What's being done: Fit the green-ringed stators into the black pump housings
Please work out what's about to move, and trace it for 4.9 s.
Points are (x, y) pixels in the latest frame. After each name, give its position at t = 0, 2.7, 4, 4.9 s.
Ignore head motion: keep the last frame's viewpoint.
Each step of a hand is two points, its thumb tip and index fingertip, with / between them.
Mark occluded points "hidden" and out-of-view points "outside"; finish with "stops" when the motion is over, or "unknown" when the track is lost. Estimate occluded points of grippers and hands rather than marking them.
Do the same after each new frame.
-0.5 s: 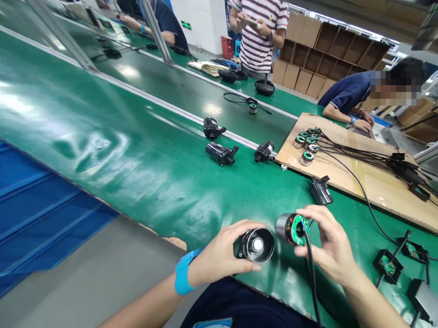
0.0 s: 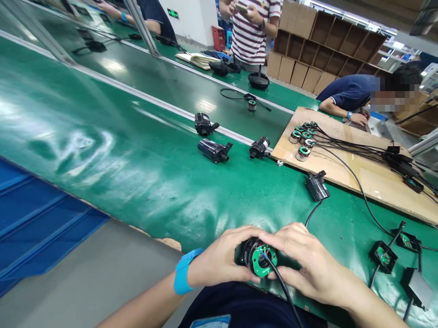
black pump housing: (250, 252) (394, 313) (373, 213) (323, 200)
black pump with cable: (316, 187) (316, 187) (323, 190) (309, 199)
left hand: (263, 285)/(270, 241) (228, 221)/(226, 212) (309, 191)/(326, 184) (287, 193)/(321, 190)
right hand: (274, 272)/(257, 239) (291, 294)/(298, 249) (387, 223)/(397, 221) (325, 304)/(330, 319)

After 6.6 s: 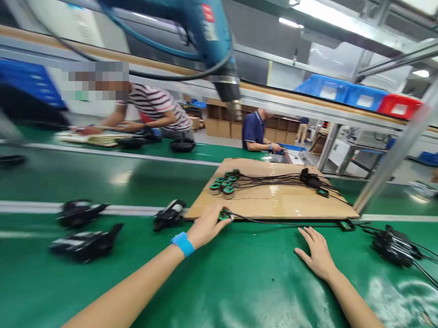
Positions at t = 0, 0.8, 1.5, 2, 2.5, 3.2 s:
green-ringed stator with cable: (225, 215) (204, 274) (197, 278) (205, 272) (213, 263) (165, 305)
black pump housing: (170, 215) (167, 220) (160, 276) (162, 271) (167, 285) (160, 307)
left hand: (229, 217)/(230, 211) (176, 227)/(172, 225) (152, 304)/(184, 260) (157, 293)/(181, 258) (153, 319)/(188, 273) outside/(183, 295)
right hand: (299, 248)/(299, 231) outside/(240, 327) (195, 293)/(197, 261) (199, 279)/(195, 270) (209, 278)/(227, 232) outside/(179, 262)

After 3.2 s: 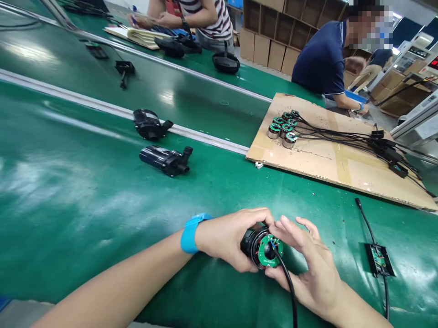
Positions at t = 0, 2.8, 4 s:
black pump housing: (255, 242) hidden (267, 226)
left hand: (254, 271)/(271, 237) (120, 128)/(81, 126) (256, 232)/(274, 215)

